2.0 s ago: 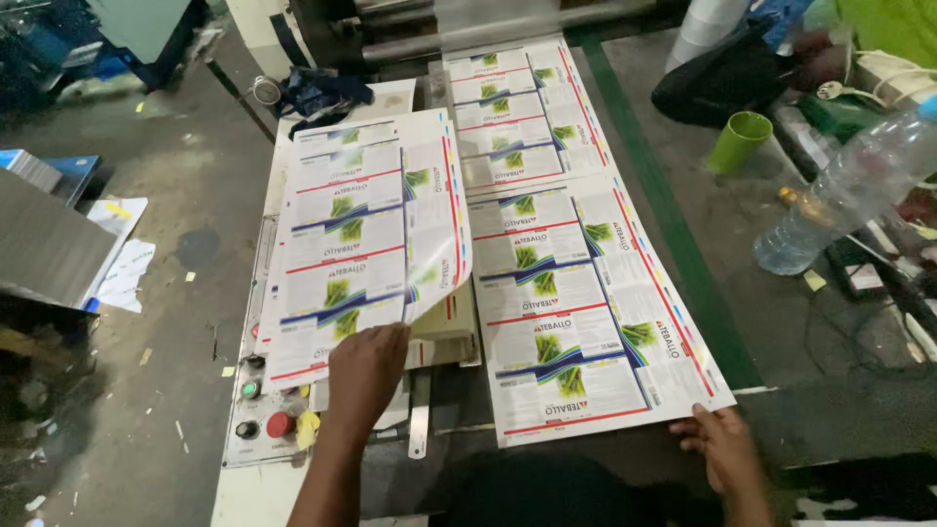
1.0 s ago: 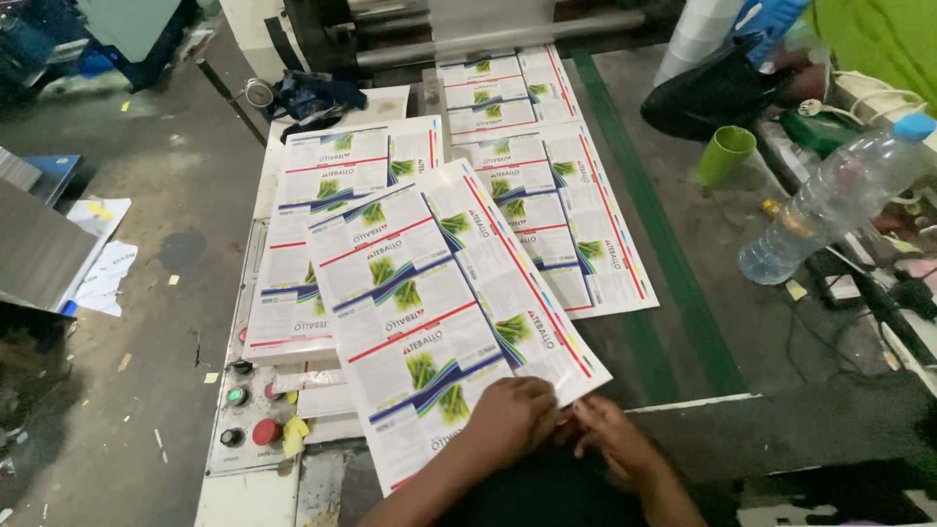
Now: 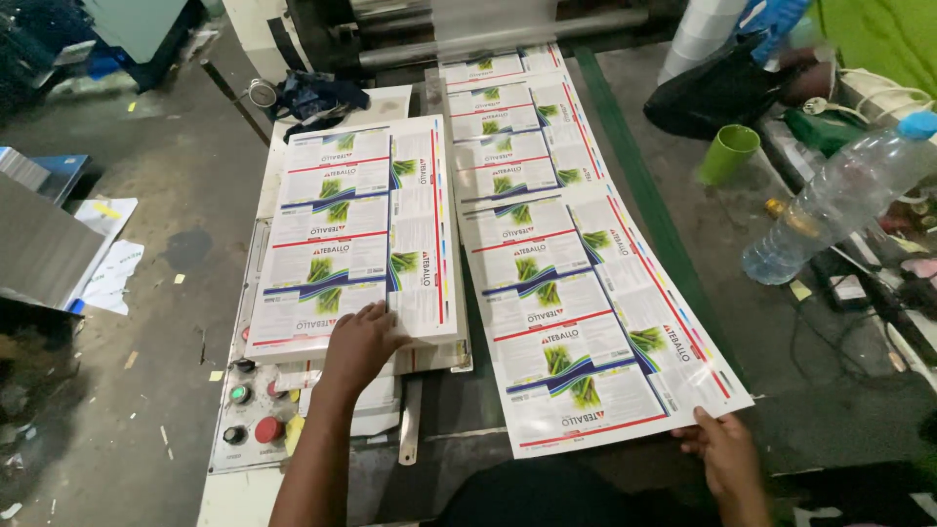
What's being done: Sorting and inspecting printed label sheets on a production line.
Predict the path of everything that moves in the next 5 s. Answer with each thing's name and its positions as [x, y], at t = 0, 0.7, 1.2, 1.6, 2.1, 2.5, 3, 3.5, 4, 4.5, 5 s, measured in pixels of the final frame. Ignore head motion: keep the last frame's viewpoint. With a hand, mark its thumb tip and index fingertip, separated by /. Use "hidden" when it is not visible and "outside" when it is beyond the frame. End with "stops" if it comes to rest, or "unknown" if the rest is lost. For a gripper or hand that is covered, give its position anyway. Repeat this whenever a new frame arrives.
printed label sheet: [586, 310] [581, 303] [536, 144] [536, 144] [536, 144] [536, 144] [536, 144] [536, 144] [536, 144] [536, 144] hidden
printed label sheet: [356, 234] [355, 239] [327, 248] [430, 319] [536, 303] [596, 309] [589, 314] [567, 273] [543, 200] stops
printed label sheet: hidden hidden hidden [344, 206] [344, 206] [344, 206] [370, 230] [359, 231] [378, 231] [467, 312] [587, 304]
left hand: [406, 338]/[392, 328] [383, 311]/[375, 317] [389, 323]/[387, 316] [555, 406]/[544, 399] [455, 354]/[450, 337] [411, 344]/[394, 317] [382, 312]/[374, 319] [362, 306]/[357, 303] [459, 345]/[457, 336] [550, 407]/[540, 389] [419, 355]/[413, 318]
right hand: [697, 410]/[690, 408] [667, 403]/[662, 399] [663, 374]/[664, 360] [575, 397]/[561, 396] [646, 386]/[639, 385] [701, 406]/[695, 402] [695, 414]/[687, 412] [652, 368]/[648, 365] [616, 384]/[608, 369] [598, 392]/[588, 393] [687, 399]/[681, 394]

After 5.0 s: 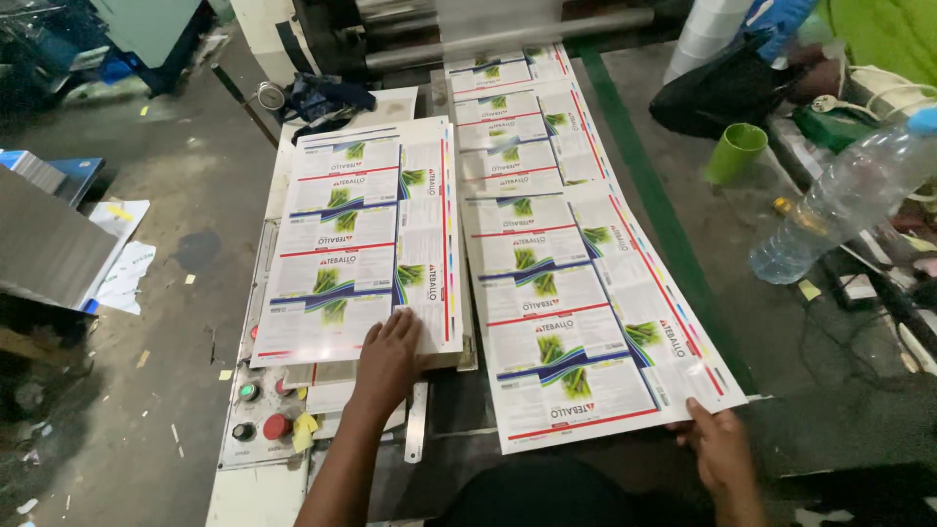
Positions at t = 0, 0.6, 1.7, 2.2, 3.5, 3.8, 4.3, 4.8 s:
printed label sheet: [589, 307] [588, 315] [534, 92] stops
printed label sheet: [359, 239] [372, 254] [426, 301] [502, 313] [585, 305] [565, 271] [543, 107] [543, 107]
printed label sheet: hidden hidden [328, 210] [328, 210] [378, 241] [373, 267] [415, 282] [506, 319]
left hand: [422, 357]/[415, 320] [407, 329]/[403, 329] [532, 404]/[522, 397] [478, 363]/[472, 346] [403, 331]/[401, 326] [414, 350]/[414, 341] [487, 384]/[487, 373] [512, 386]/[509, 370]
right hand: [691, 402]/[684, 396] [692, 418]/[687, 415] [571, 404]/[559, 389] [633, 383]/[625, 375] [685, 402]/[680, 397] [660, 345]/[656, 340] [595, 386]/[587, 374] [612, 386]/[602, 381]

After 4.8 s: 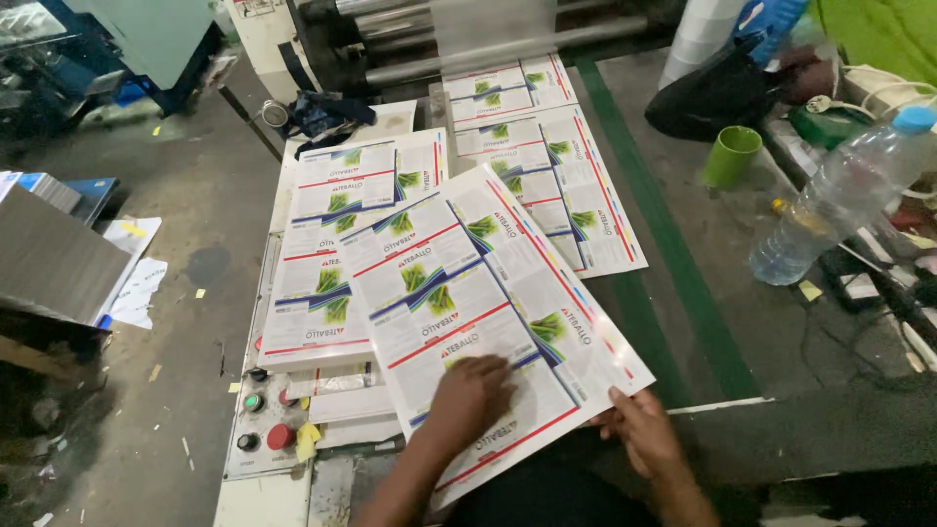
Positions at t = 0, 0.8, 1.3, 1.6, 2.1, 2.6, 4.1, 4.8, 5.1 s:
printed label sheet: [483, 322] [602, 322] [577, 303] [556, 264] [479, 100] stops
printed label sheet: [337, 220] [337, 220] [355, 242] [360, 261] [380, 284] [456, 328] [526, 267] [474, 129] [474, 129]
printed label sheet: hidden hidden hidden hidden [336, 163] [336, 163] [359, 266] [441, 324] [487, 319]
left hand: [510, 391]/[507, 376] [418, 343]/[411, 341] [400, 332]/[398, 332] [418, 354]/[416, 348] [506, 392]/[504, 381] [501, 374]/[497, 365] [424, 355]/[423, 347] [565, 420]/[552, 412] [489, 360]/[489, 351]
right hand: [614, 391]/[603, 387] [719, 413]/[711, 411] [682, 402]/[675, 400] [649, 347]/[642, 342] [590, 389]/[581, 376] [638, 373]/[631, 365] [657, 354]/[654, 350] [594, 400]/[586, 413] [645, 378]/[635, 375]

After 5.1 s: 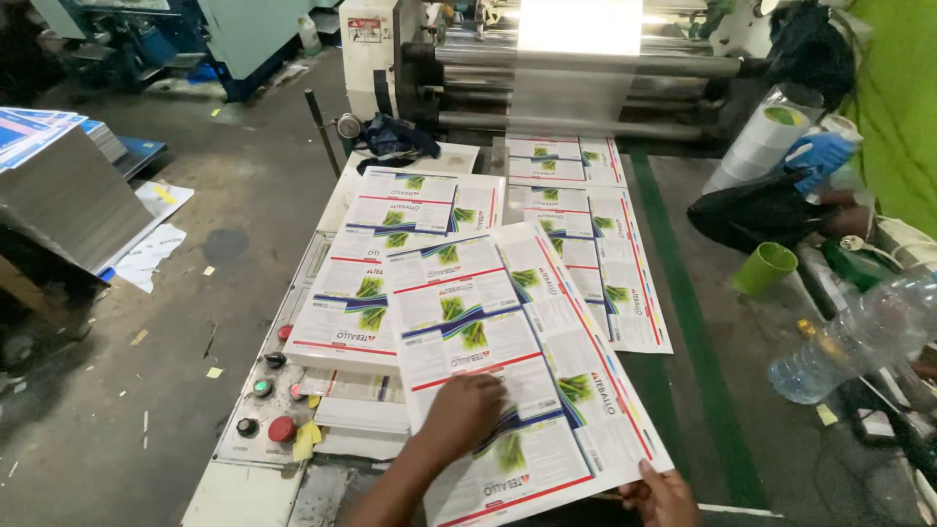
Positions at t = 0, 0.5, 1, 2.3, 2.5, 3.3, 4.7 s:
printed label sheet: [512, 366] [595, 378] [607, 389] [609, 271] stops
printed label sheet: [373, 259] [373, 259] [449, 256] [508, 361] [531, 373] [615, 386] [583, 201]
printed label sheet: hidden hidden hidden [434, 245] [434, 245] [436, 262] [525, 294]
left hand: [501, 407]/[502, 398] [442, 379]/[434, 360] [423, 333]/[420, 330] [559, 485]/[552, 468] [495, 416]/[494, 401] [423, 347]/[418, 351] [516, 393]/[512, 386]
right hand: [641, 462]/[631, 456] [705, 496]/[699, 493] outside/[706, 523] [579, 477]/[568, 486] [621, 473]/[609, 469] [712, 518]/[707, 509] [588, 454]/[582, 435]

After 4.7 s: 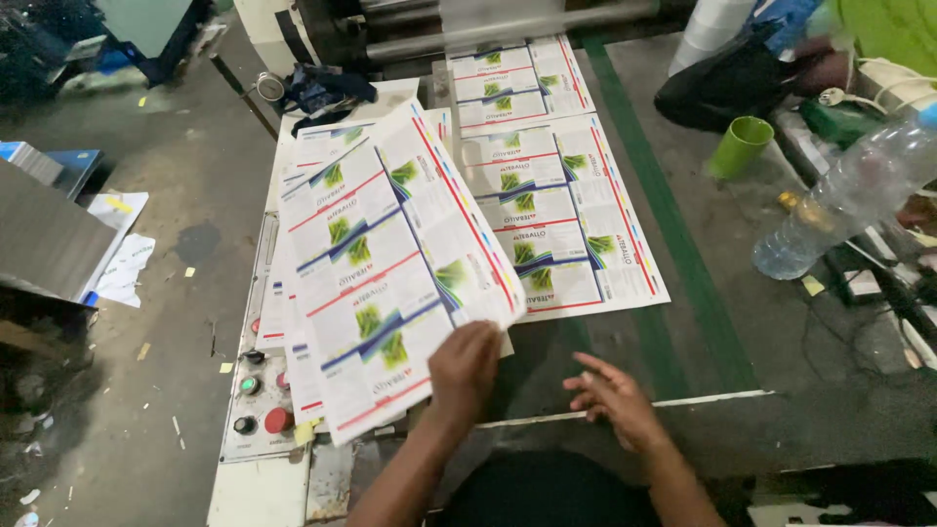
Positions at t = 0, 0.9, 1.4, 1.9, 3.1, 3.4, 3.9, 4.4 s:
printed label sheet: [395, 271] [575, 287] [589, 306] [562, 274] [536, 139] stops
printed label sheet: [297, 359] [369, 273] [352, 253] [354, 274] [535, 302] [591, 312] [603, 313] [572, 288]
printed label sheet: hidden [346, 137] [346, 137] [346, 137] [346, 137] [346, 137] [355, 233] [354, 232]
left hand: [498, 337]/[493, 330] [470, 371]/[436, 331] [398, 347]/[401, 337] [411, 341]/[406, 335] [435, 328]/[432, 312] [424, 335]/[409, 304] [394, 296]/[394, 298] [382, 290]/[376, 292]
right hand: [589, 374]/[582, 357] [699, 380]/[693, 372] [709, 403]/[701, 398] [663, 362]/[658, 360] [652, 377]/[643, 375] [695, 383]/[687, 380] [712, 412]/[712, 402] [662, 379]/[656, 377]

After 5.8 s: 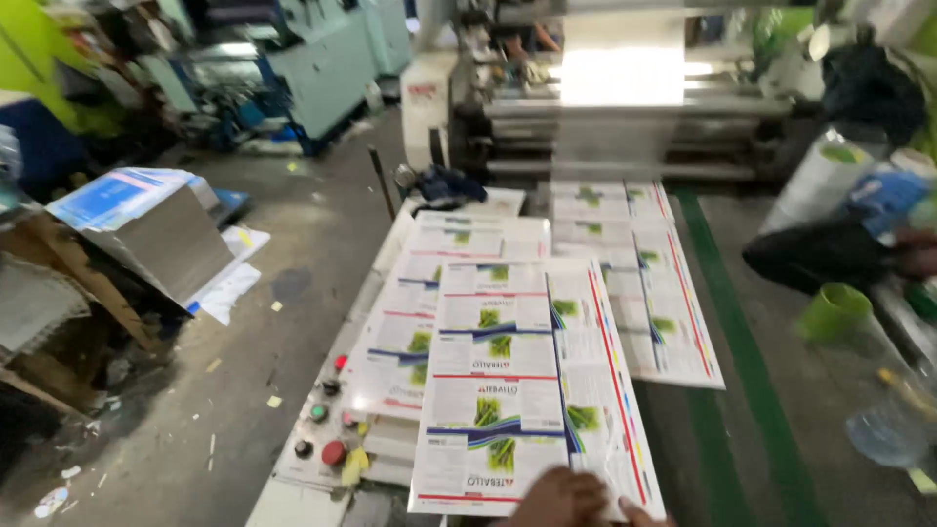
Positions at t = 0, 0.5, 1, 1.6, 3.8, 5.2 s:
printed label sheet: [527, 384] [589, 412] [640, 435] [629, 348] [598, 199] [598, 199]
printed label sheet: [417, 300] [437, 301] [433, 320] [437, 334] [635, 412] [630, 252]
printed label sheet: hidden hidden hidden [462, 215] [434, 330] [599, 392]
left hand: [596, 516]/[601, 502] [505, 444]/[487, 383] [456, 391]/[454, 385] [457, 394]/[455, 388] [469, 403]/[469, 396] [508, 407]/[509, 394]

